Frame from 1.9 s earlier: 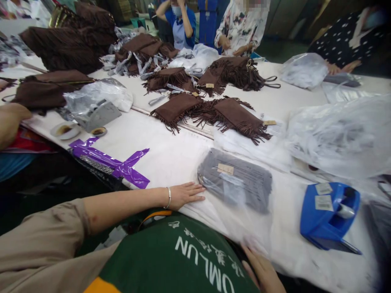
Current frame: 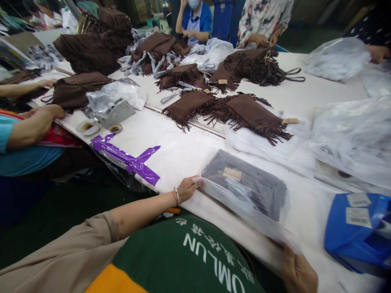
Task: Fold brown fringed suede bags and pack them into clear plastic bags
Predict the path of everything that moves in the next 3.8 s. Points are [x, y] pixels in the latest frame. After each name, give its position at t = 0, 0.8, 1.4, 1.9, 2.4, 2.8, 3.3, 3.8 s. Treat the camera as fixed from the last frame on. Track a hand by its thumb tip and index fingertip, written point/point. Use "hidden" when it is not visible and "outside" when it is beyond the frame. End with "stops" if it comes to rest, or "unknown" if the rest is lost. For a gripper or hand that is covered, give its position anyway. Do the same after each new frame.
clear plastic bag with suede bag inside: [244, 189] [244, 203] [242, 198] [242, 199] [242, 198] [237, 197] [235, 198] [233, 199]
left hand: [201, 180]/[202, 185] [234, 193]/[227, 189] [232, 189]/[227, 187] [232, 189]/[227, 187] [232, 190]/[226, 187] [232, 190]/[225, 187] [214, 185]/[210, 180] [214, 180]/[210, 179]
right hand: [285, 247]/[279, 242] [279, 242]/[277, 241] outside outside unknown

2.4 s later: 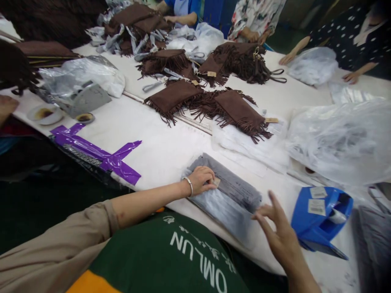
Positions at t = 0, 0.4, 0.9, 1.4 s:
clear plastic bag with suede bag inside: [225, 197] [220, 196] [219, 198] [217, 198]
left hand: [216, 189]/[210, 186] [216, 189]/[210, 186] [199, 185]/[195, 180] [199, 179]/[195, 179]

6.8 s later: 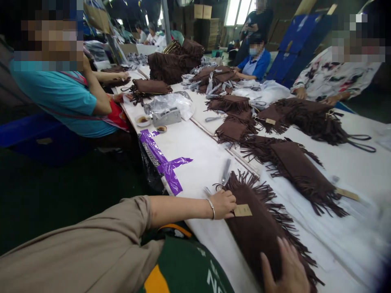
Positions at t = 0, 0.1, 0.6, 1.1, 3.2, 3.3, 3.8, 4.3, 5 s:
brown fringed suede bag: [264, 232] [270, 234] [264, 228] [266, 231] [265, 231] [267, 231] [266, 226] [266, 235] [271, 244]
left hand: [236, 215]/[236, 207] [239, 211]/[238, 209] [211, 200]/[209, 194] [211, 198]/[214, 199] [233, 228]/[231, 229] [228, 226]/[227, 226] [232, 210]/[236, 208] [232, 184]/[236, 188] [262, 274]/[278, 258]
right hand: [267, 253]/[281, 237] [250, 229]/[254, 212] [231, 228]/[236, 211] [223, 218]/[229, 203] unknown

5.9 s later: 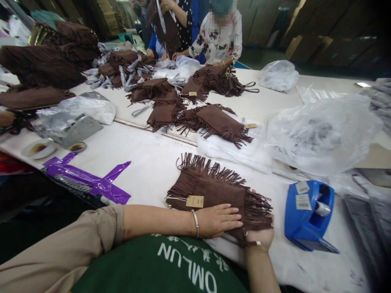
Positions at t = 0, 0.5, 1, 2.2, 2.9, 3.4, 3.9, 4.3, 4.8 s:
brown fringed suede bag: [215, 198] [206, 194] [206, 198] [202, 190] [199, 196] [200, 185] stops
clear plastic bag: hidden hidden hidden hidden [244, 153] [232, 154] [228, 153] [228, 154] [231, 156]
left hand: [225, 233]/[240, 225] [181, 174]/[186, 171] [177, 163]/[179, 169] [188, 218]/[204, 211] [227, 154]/[230, 149] [224, 144]/[224, 146] [228, 141]/[223, 143] [226, 146]/[225, 146] [232, 154]/[233, 150]
right hand: [269, 211]/[259, 197] [210, 203]/[213, 187] [268, 204]/[252, 208] [229, 219]/[215, 209] [218, 194]/[217, 181] [244, 161]/[239, 157] [239, 153]/[236, 153] [237, 148]/[235, 156] [238, 152]/[235, 158]

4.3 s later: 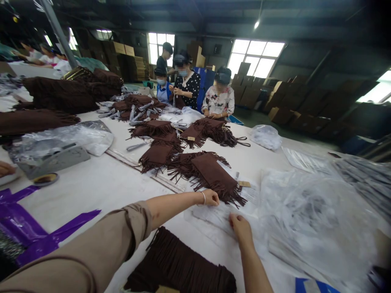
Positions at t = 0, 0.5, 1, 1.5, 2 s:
clear plastic bag: [221, 218] [225, 221] [227, 217] [227, 216] [236, 203]
left hand: [219, 207]/[218, 206] [226, 219]/[227, 212] [222, 206]/[223, 208] [225, 204]/[225, 206] [236, 168]/[238, 172]
right hand: [232, 212]/[229, 221] [232, 218]/[229, 225] [233, 216]/[229, 223] [233, 215]/[231, 226] [226, 223]/[225, 226]

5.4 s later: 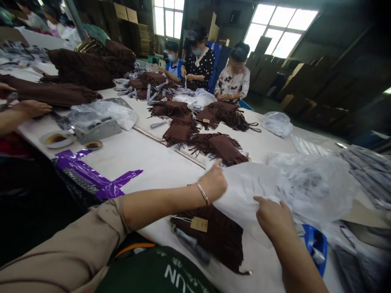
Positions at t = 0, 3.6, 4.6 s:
brown fringed suede bag: [211, 234] [229, 212] [213, 203]
clear plastic bag: [247, 195] [222, 210] [215, 217]
left hand: [229, 193]/[225, 196] [182, 179]/[193, 167] [238, 251]/[234, 256]

